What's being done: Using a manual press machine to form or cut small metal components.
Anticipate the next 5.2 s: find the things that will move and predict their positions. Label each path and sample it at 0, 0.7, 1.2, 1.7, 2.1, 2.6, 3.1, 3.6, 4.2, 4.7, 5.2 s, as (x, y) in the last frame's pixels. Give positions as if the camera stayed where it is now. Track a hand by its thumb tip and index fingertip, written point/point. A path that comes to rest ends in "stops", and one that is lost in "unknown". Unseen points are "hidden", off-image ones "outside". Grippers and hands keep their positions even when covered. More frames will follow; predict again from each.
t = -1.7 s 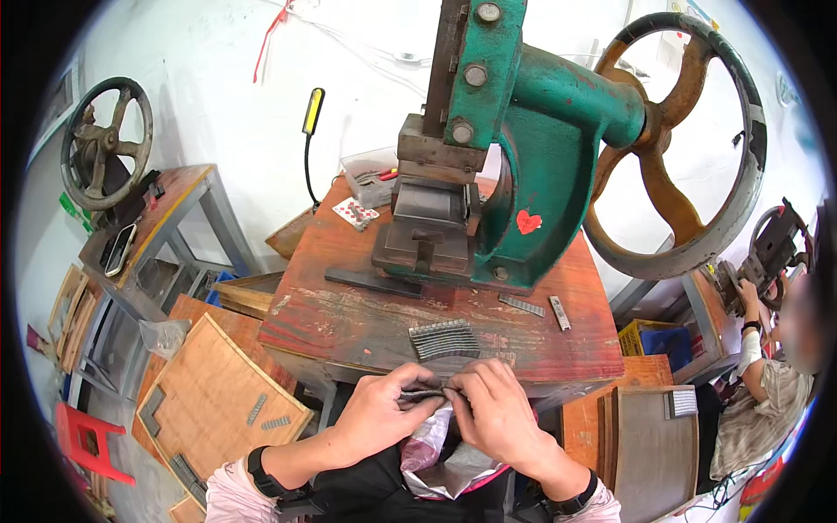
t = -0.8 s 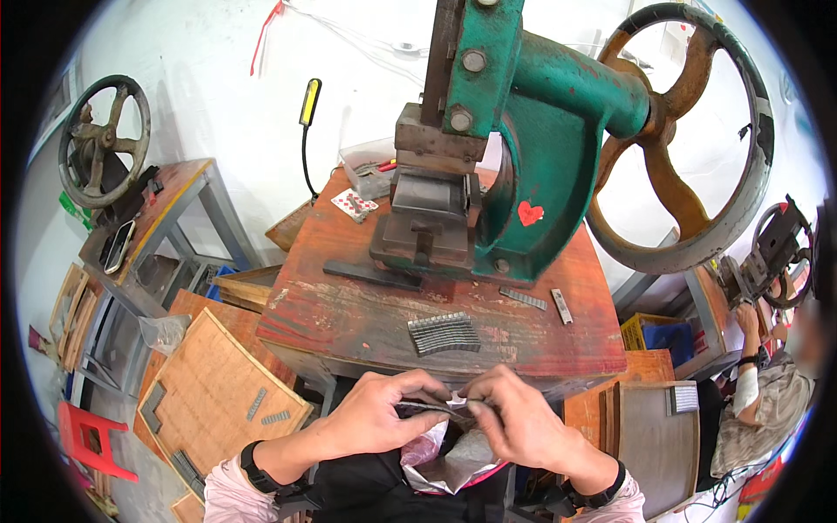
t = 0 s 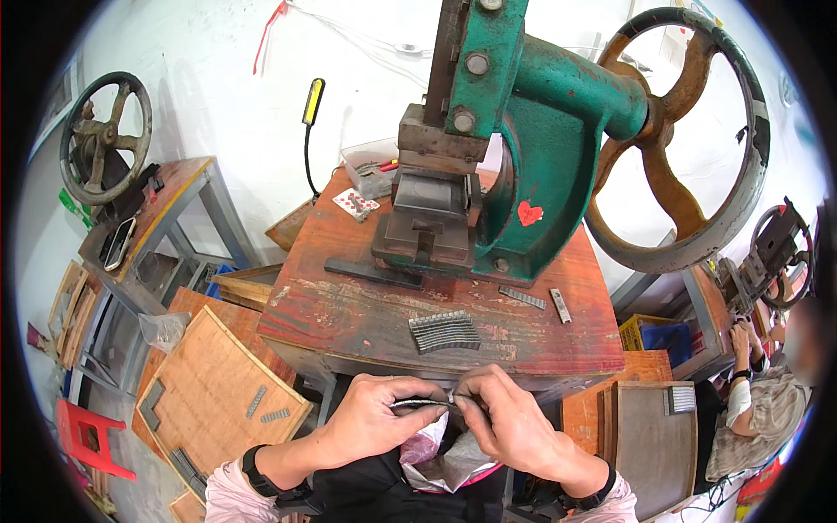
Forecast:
long black metal bar: (374, 273) (374, 273) (374, 273) (374, 273) (374, 273) (374, 273) (387, 259) (418, 199) (421, 201) (414, 202) (412, 202)
stack of metal link strips: (445, 332) (445, 332) (451, 333) (451, 338) (437, 265) (436, 188) stops
left hand: (440, 412)/(440, 395) (448, 401)/(431, 376) (440, 352)/(430, 325) (439, 358)/(431, 310) (424, 289)/(398, 215) (407, 192)/(385, 138) (369, 275)/(370, 254) (411, 203)/(398, 177) (418, 210)/(394, 178) (418, 201)/(400, 193) (418, 201)/(399, 196)
right hand: (458, 405)/(464, 390) (474, 412)/(460, 393) (474, 355)/(485, 322) (465, 357)/(461, 309) (458, 289)/(490, 219) (457, 199)/(493, 159) (465, 195)/(483, 164) (532, 253)/(547, 203) (723, 42)/(740, 41) (699, 230)/(716, 232) (744, 162)/(749, 171)

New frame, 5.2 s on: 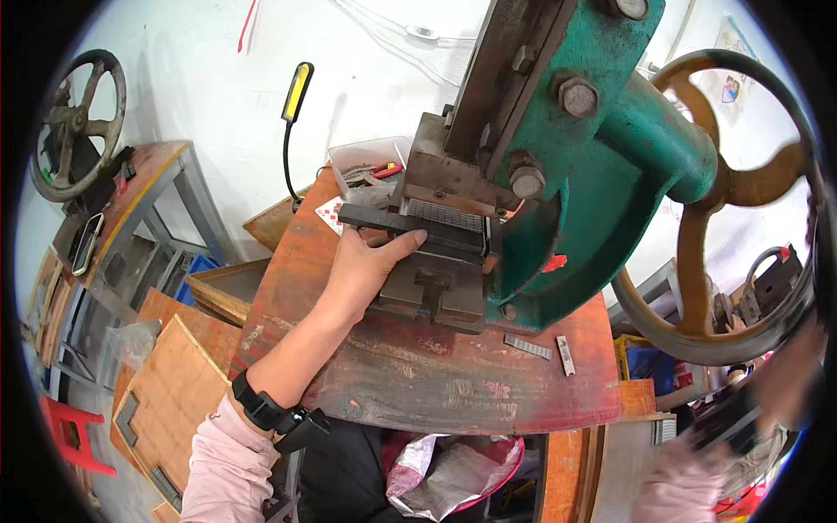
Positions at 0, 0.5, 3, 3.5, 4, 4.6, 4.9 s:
long black metal bar: (412, 229) (410, 227) (371, 307) stops
stack of metal link strips: (445, 217) (445, 217) (437, 399) (434, 408) (435, 406) (440, 403) (440, 400)
left hand: (421, 235)/(396, 219) (422, 233)/(397, 216) (436, 423)/(442, 376) (435, 429)/(436, 371) (435, 431)/(436, 370) (438, 421)/(442, 375) (439, 415)/(448, 381)
right hand: (787, 250)/(786, 255) (815, 238)/(806, 237) unknown

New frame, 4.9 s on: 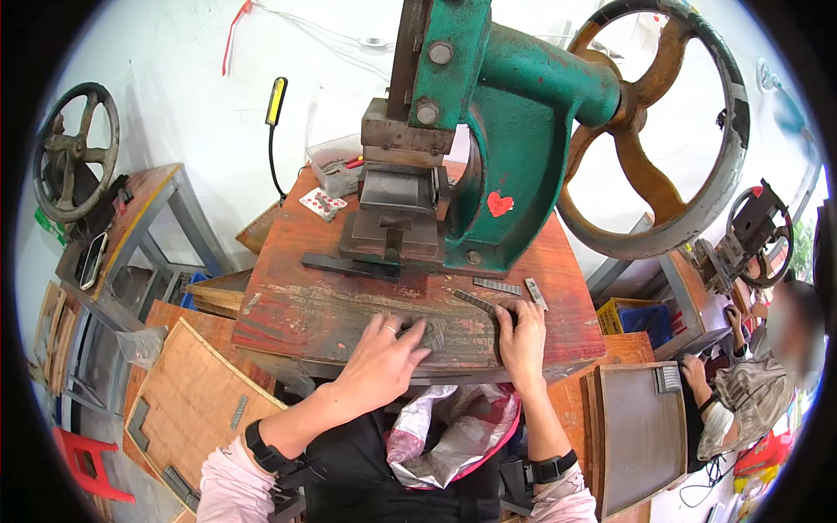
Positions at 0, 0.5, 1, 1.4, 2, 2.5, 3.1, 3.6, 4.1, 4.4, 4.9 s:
stack of metal link strips: (418, 339) (386, 407) (389, 428) (397, 442) (422, 462) (434, 451) (438, 453) (427, 428) (410, 419) (404, 419) (317, 419)
thin metal link strip: (477, 302) (483, 300) (484, 298) (486, 294) (485, 292) (486, 293) (488, 296) (474, 344) (430, 414) hidden hidden
left hand: (421, 356)/(424, 322) (367, 382)/(404, 367) (375, 403)/(413, 386) (380, 411)/(417, 407) (414, 433)/(446, 428) (424, 427)/(446, 430) (437, 430)/(454, 432) (440, 436)/(436, 426) (420, 429)/(421, 406) (409, 430)/(404, 406) (325, 425)/(318, 404)
right hand: (500, 310)/(504, 310) (506, 304)/(512, 305) (506, 301)/(513, 303) (505, 299)/(511, 302) (504, 298)/(511, 301) (503, 299)/(509, 301) (502, 301)/(508, 302) (497, 353)/(498, 338) (448, 413)/(450, 403) (464, 399)/(470, 377) outside/(233, 493)

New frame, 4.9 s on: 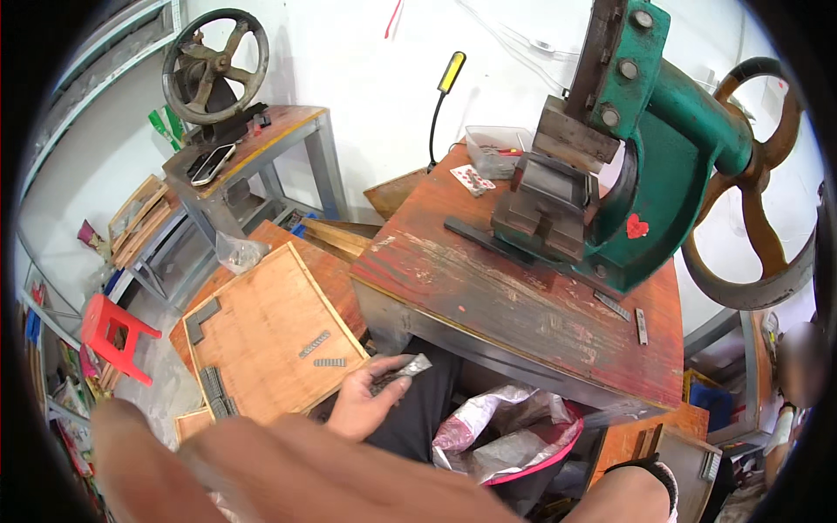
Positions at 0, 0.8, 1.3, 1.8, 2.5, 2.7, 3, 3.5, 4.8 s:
long black metal bar: (488, 243) (488, 243) (488, 243) (488, 243) (488, 243) (488, 243) (488, 243) (488, 243) (518, 190)
stack of metal link strips: (204, 311) (204, 311) (204, 311) (210, 312) (223, 316) (287, 291) (522, 318) (524, 319) (557, 181)
left hand: (409, 379)/(409, 358) (171, 423)/(173, 420) (214, 335)/(205, 320) (216, 324)/(214, 305) (231, 322)/(226, 311) (289, 311)/(295, 285) (501, 339)/(525, 299) (495, 336)/(513, 294) (498, 203)/(502, 183)
right hand: (378, 448)/(363, 374) (238, 422)/(197, 332) (379, 359)/(385, 322) (462, 394)/(469, 377) (469, 387)/(475, 374) (528, 374)/(536, 363) (521, 342)/(554, 293) (527, 341)/(550, 297) (579, 195)/(601, 175)

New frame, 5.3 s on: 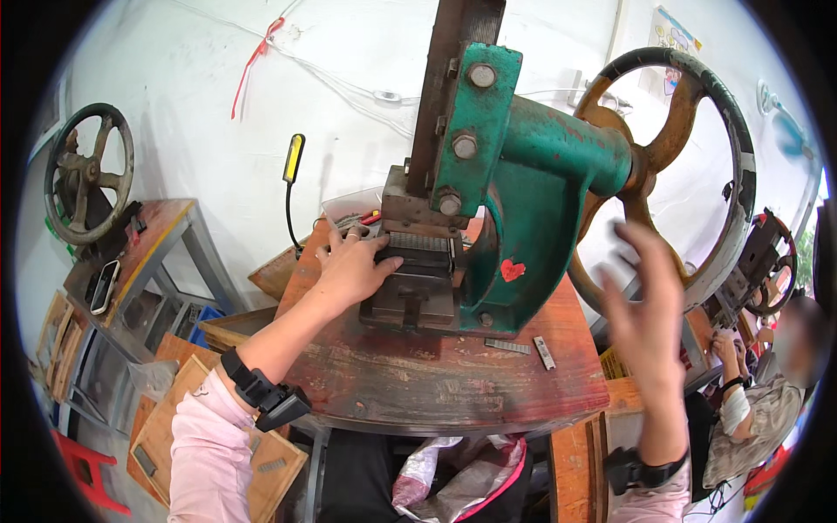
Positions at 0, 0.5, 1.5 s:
left hand: (398, 263)/(382, 239) (400, 268)/(356, 234) (398, 259)/(383, 246)
right hand: (608, 271)/(620, 225) (693, 86)/(710, 106) (672, 291)/(678, 289)

